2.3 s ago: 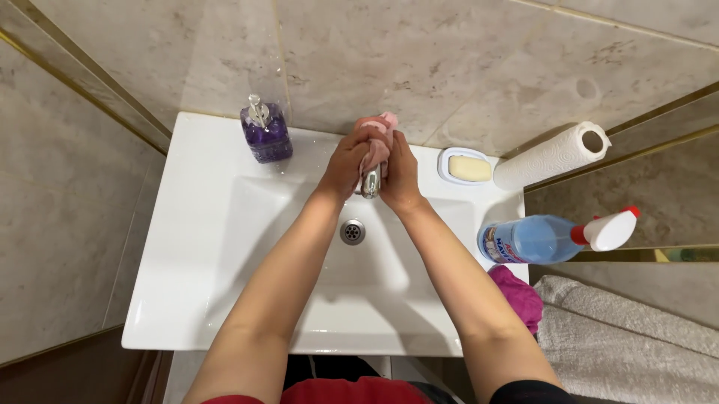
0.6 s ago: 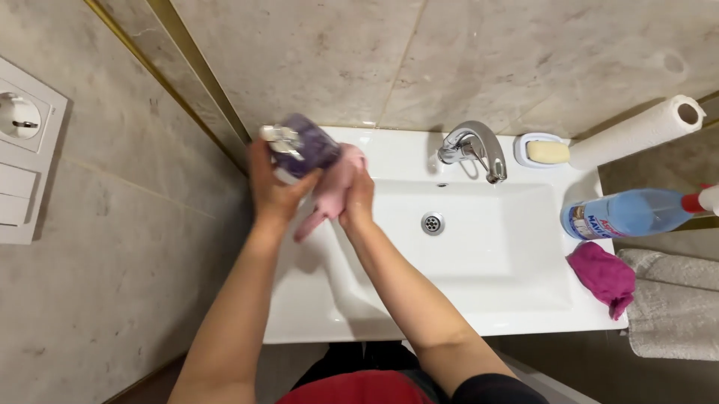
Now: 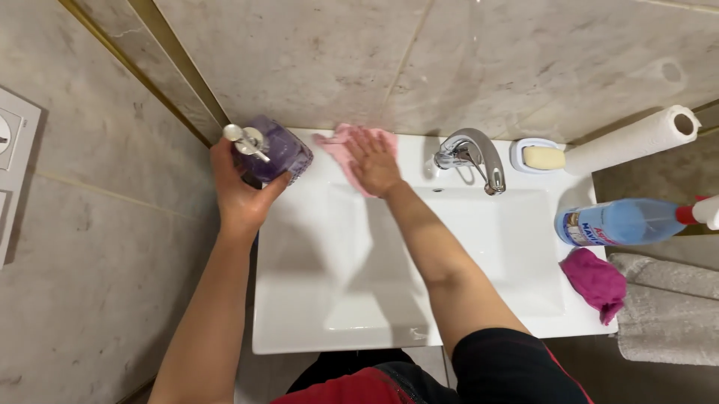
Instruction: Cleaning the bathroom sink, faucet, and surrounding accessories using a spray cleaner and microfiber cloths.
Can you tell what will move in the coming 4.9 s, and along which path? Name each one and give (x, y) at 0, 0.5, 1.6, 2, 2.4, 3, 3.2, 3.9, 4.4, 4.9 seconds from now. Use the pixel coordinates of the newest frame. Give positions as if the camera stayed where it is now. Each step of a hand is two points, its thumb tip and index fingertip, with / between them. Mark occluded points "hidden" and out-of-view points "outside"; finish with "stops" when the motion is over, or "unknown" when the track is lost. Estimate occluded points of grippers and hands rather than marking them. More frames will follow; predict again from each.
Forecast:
light pink microfiber cloth: (355, 153) (410, 166) (323, 262) (355, 331) (468, 325) (561, 312) (555, 310) (486, 262) (531, 202) (513, 187)
purple soap dispenser: (270, 151) (308, 155) (327, 152) stops
left hand: (288, 177)/(238, 133) (318, 175)/(287, 132) (333, 195)/(306, 153) (411, 361)/(410, 336) (538, 364)/(536, 343) (585, 371)/(596, 340) (581, 369)/(593, 342) (470, 249)/(480, 247) (543, 194)/(533, 182) (521, 195)/(516, 179)
right hand: (349, 167)/(345, 142) (410, 175)/(418, 159) (298, 299)/(280, 287) (367, 368)/(353, 343) (476, 346)/(469, 333) (542, 345)/(553, 320) (526, 341)/(537, 319) (504, 256)/(512, 240) (564, 198)/(543, 188) (508, 165)/(554, 142)

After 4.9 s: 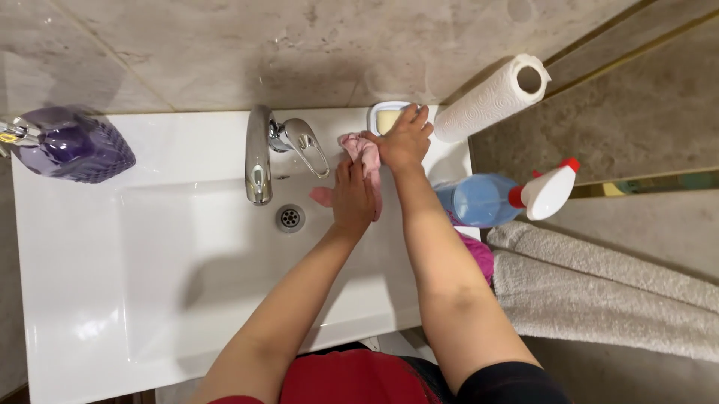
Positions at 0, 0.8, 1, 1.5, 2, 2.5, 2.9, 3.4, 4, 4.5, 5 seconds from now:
light pink microfiber cloth: (358, 166) (338, 140) (314, 145) (262, 177) (214, 193) (406, 276) (506, 267) (360, 259) (169, 293) (172, 310) (294, 301)
blue cleaner spray bottle: (489, 199) (489, 199) (489, 199) (489, 199) (489, 199) (489, 199) (492, 202) (303, 256) (85, 255) (68, 228) (32, 254)
left hand: (368, 176)/(361, 156) (364, 147)/(362, 123) (337, 152)/(331, 127) (300, 182)/(305, 161) (244, 194)/(245, 173) (457, 242)/(444, 216) (518, 226)/(522, 193) (288, 306)/(271, 275) outside outside (293, 344)/(287, 341)
right hand: (363, 136)/(415, 103) (372, 130)/(424, 87) (365, 138)/(410, 97) (352, 147)/(406, 113) (302, 210)/(329, 184) (428, 257)/(430, 241) (526, 261)/(532, 244) (364, 253)/(366, 237) (171, 263)/(171, 254) (180, 290)/(180, 277) (329, 310)/(308, 281)

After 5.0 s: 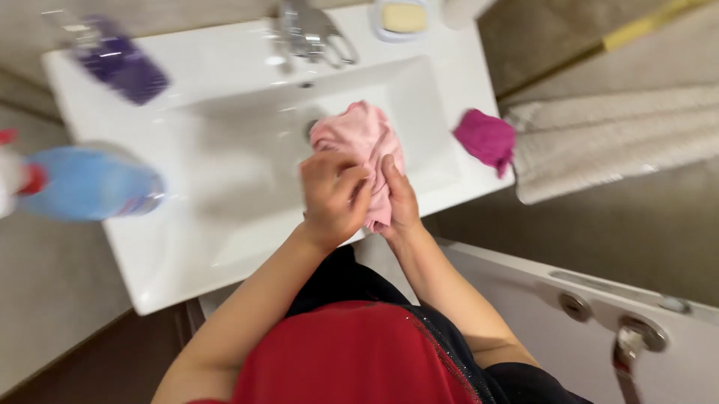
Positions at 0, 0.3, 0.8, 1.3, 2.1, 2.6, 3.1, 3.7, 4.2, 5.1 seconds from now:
light pink microfiber cloth: (359, 151) (548, 151) (483, 153) (457, 66) (426, 157) (306, 212) (294, 238) (346, 211) (231, 252) (276, 80)
magenta microfiber cloth: (486, 139) (491, 135) (450, 108) (371, 114) (334, 137) (258, 165) (228, 173) (258, 172) (209, 179) (224, 199)
left hand: (368, 181)/(365, 174) (485, 136)/(503, 118) (451, 104)/(458, 85) (372, 110)/(376, 88) (319, 138)/(324, 116) (231, 183)/(232, 160) (192, 195)/(192, 171) (223, 189)/(223, 165) (173, 207)/(169, 179) (192, 211)/(186, 191)
right hand: (390, 157)/(363, 147) (552, 162)/(548, 148) (486, 156)/(513, 150) (433, 76)/(480, 58) (438, 182)/(425, 162) (298, 226)/(298, 210) (296, 253)/(284, 245) (344, 253)/(350, 210) (216, 289)/(199, 271) (316, 104)/(294, 101)

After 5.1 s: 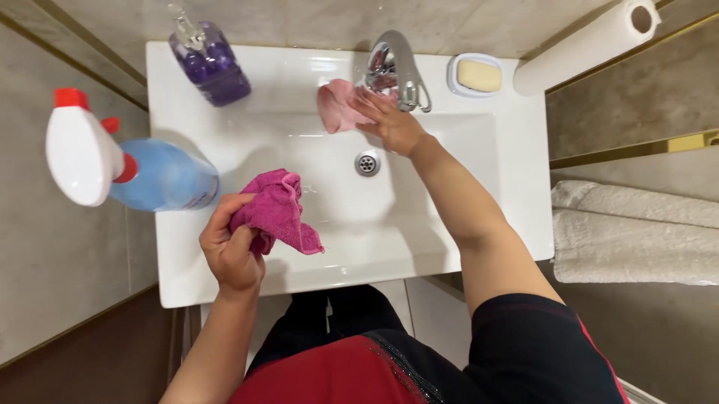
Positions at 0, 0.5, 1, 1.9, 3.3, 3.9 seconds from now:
light pink microfiber cloth: (346, 105) (444, 107) (393, 110) (283, 118) (181, 252) (240, 196)
magenta microfiber cloth: (275, 211) (325, 203) (299, 170) (296, 169) (184, 308) (288, 302)
purple soap dispenser: (210, 65) (210, 65) (210, 65) (281, 61) (269, 77) (269, 77)
blue cleaner spray bottle: (155, 174) (155, 174) (155, 174) (155, 174) (227, 172) (316, 217)
left hand: (253, 223)/(254, 202) (302, 215)/(310, 196) (280, 148)/(282, 136) (271, 154)/(288, 140) (163, 278)/(169, 241) (310, 266)/(270, 193)
right hand: (378, 136)/(357, 129) (449, 143)/(432, 131) (274, 125)/(281, 111) (261, 85)/(303, 52) (178, 215)/(170, 168) (298, 250)/(296, 222)

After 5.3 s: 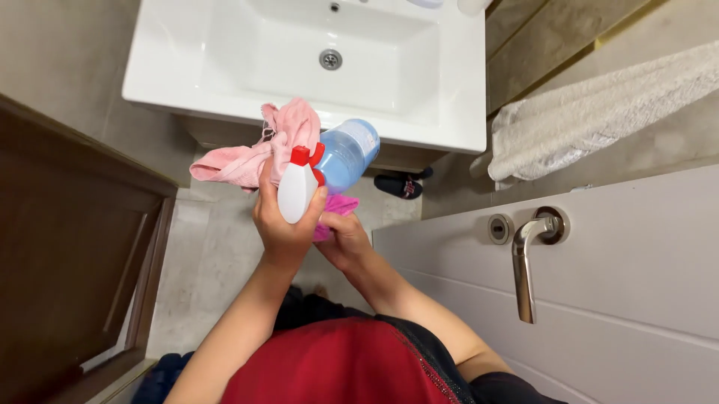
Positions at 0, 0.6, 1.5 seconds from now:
light pink microfiber cloth: (261, 148) (211, 229) outside
magenta microfiber cloth: (334, 211) (394, 280) (454, 307)
blue cleaner spray bottle: (337, 162) (296, 226) (268, 369)
white door with metal handle: (584, 292) (584, 292) (533, 399)
left hand: (322, 187)/(273, 152) (276, 264)/(224, 232) outside
right hand: (321, 208)/(310, 191) (402, 266)/(394, 245) (473, 301)/(480, 291)

